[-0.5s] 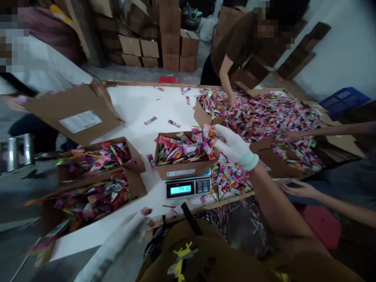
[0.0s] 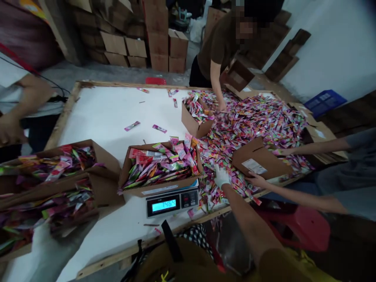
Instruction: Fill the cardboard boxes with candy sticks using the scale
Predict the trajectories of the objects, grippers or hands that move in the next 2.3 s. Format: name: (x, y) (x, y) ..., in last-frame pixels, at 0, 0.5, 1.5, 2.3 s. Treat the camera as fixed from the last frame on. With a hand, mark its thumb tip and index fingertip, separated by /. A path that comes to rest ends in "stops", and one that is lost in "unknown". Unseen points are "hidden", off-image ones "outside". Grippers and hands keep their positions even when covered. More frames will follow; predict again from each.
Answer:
right hand: (213, 180)/(214, 169) (213, 154)/(210, 151) (224, 162)/(226, 164) (174, 140)/(177, 133)

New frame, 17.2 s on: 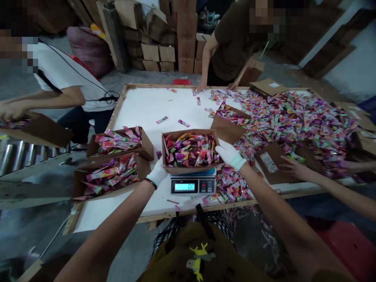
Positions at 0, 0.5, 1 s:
right hand: (218, 144)/(214, 138) (225, 142)/(224, 131) (205, 163)/(201, 143)

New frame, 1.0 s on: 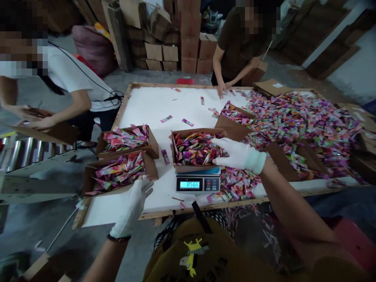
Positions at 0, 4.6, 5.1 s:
right hand: (213, 160)/(209, 141) (278, 143)/(277, 142) (277, 147)/(275, 145)

